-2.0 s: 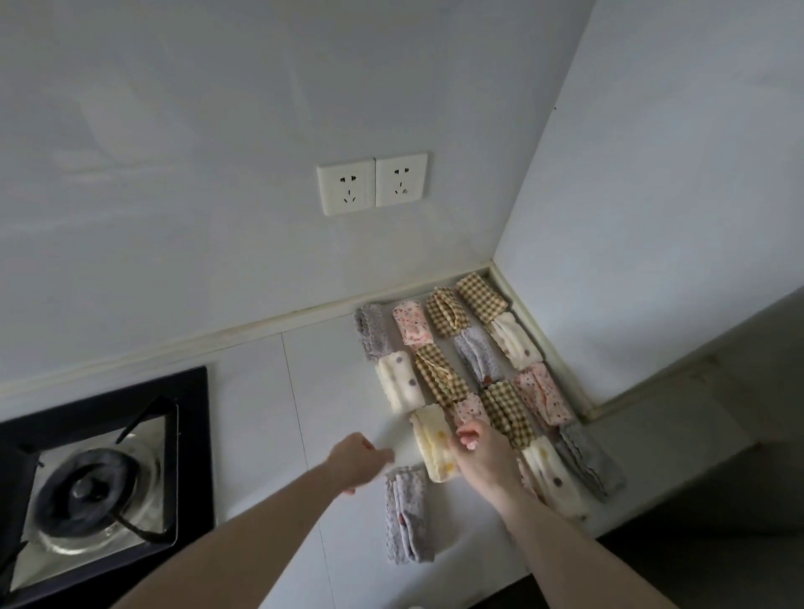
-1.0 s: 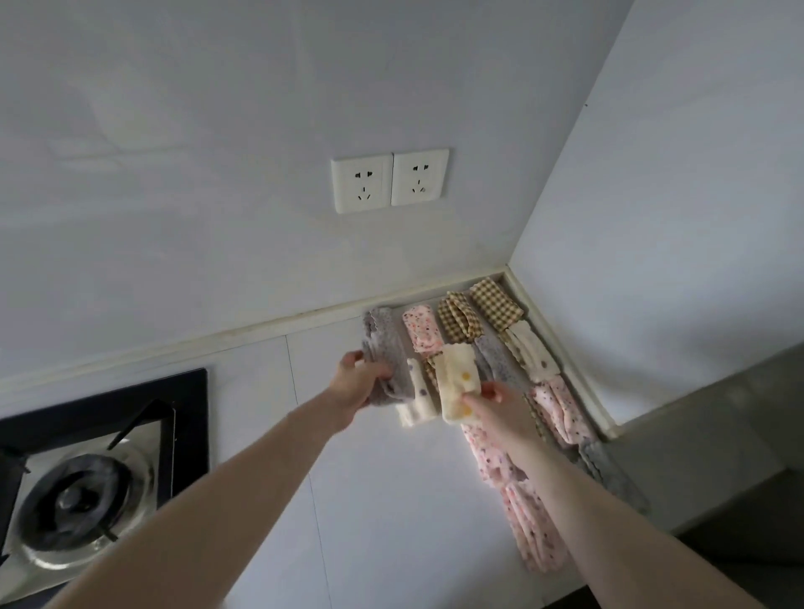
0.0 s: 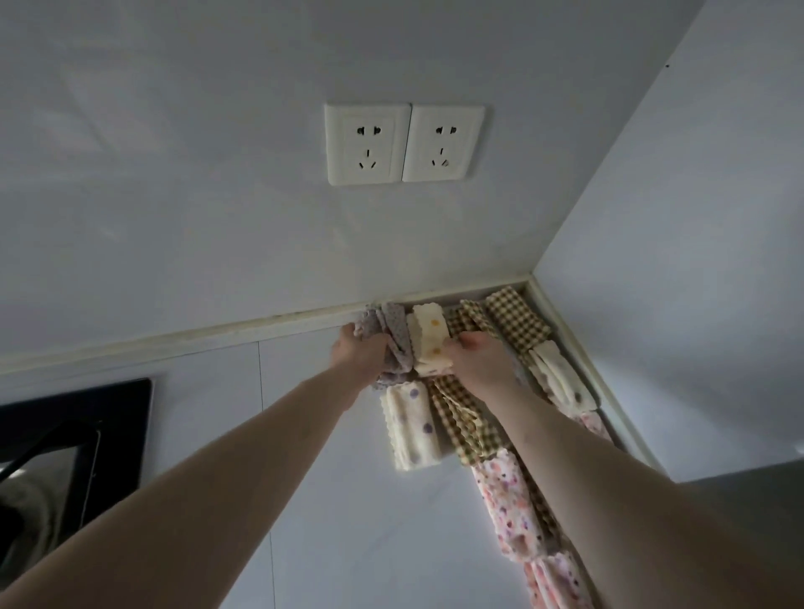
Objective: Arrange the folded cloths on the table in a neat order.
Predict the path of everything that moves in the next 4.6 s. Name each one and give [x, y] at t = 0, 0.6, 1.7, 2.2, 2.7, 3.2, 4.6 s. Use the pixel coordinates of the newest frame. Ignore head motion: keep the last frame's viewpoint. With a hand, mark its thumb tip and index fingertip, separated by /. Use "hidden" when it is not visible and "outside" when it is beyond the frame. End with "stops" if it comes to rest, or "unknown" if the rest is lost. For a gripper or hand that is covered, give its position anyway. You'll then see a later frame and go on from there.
cream cloth with purple dots: [412, 424] [421, 425] [495, 316] stops
brown checked cloth: [466, 419] [462, 423] [531, 313] stops
pink floral cloth: [507, 504] [507, 504] [507, 504] [507, 504] [513, 503] [402, 320] [406, 315]
green checked cloth: [543, 509] [543, 509] [543, 509] [543, 509] [543, 485] [505, 392] [455, 314]
left hand: [381, 336]/[355, 325] [421, 426]/[414, 433] [493, 310]/[460, 299] [495, 483]/[458, 462] [511, 501]/[497, 508] [396, 315]/[389, 314] [423, 353]/[416, 338]
right hand: [452, 340]/[452, 344] [464, 439]/[472, 446] [551, 308]/[551, 307] [546, 433]/[540, 424] [544, 490]/[536, 489] [508, 389]/[501, 386] [537, 413]/[540, 397]

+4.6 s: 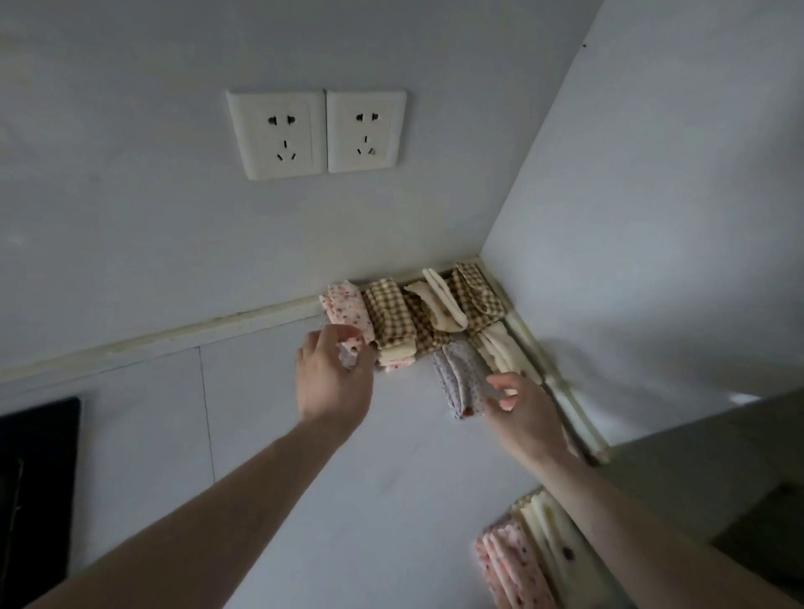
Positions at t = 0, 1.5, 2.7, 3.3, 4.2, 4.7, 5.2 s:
pink floral cloth: [514, 568] [455, 310] [431, 288] stops
cream cloth with coloured dots: [563, 549] [503, 295] [499, 277] stops
grey folded cloth: [462, 378] [462, 378] [462, 378] [468, 380] [386, 360] [347, 304] [346, 303]
pink floral cloth: [544, 428] [544, 428] [544, 428] [524, 439] [488, 373] [386, 292] [394, 292]
left hand: [365, 348]/[357, 333] [462, 297]/[433, 293] [480, 377]/[464, 355] [460, 398]/[466, 397] [397, 377]/[392, 367] [352, 280]/[338, 299] [350, 297]/[356, 316]
right hand: [483, 395]/[486, 379] [519, 302]/[521, 291] [560, 408]/[553, 393] [532, 446]/[539, 454] [494, 390]/[489, 369] [394, 298]/[395, 283] [417, 308]/[428, 288]

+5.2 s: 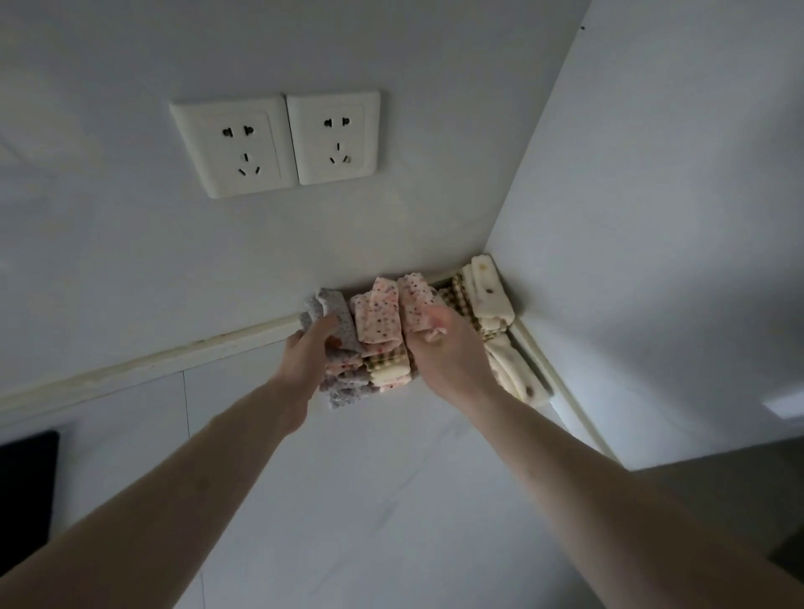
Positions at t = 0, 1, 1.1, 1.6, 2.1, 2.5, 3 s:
grey folded cloth: hidden [466, 516] [454, 478] [442, 359] [438, 310] [429, 301] [429, 301]
cream cloth with dark dots: [515, 370] [515, 370] [515, 370] [515, 370] [496, 393] [495, 278] [476, 298]
left hand: [335, 317]/[342, 337] [472, 534]/[449, 488] [465, 486]/[441, 461] [446, 353]/[434, 346] [426, 301]/[395, 259] [390, 284]/[367, 265] [360, 297]/[347, 330]
right hand: [405, 329]/[419, 304] [480, 495]/[481, 490] [460, 449]/[458, 448] [490, 349]/[493, 346] [504, 403]/[506, 395] [496, 299]/[491, 286] [491, 308]/[495, 293]

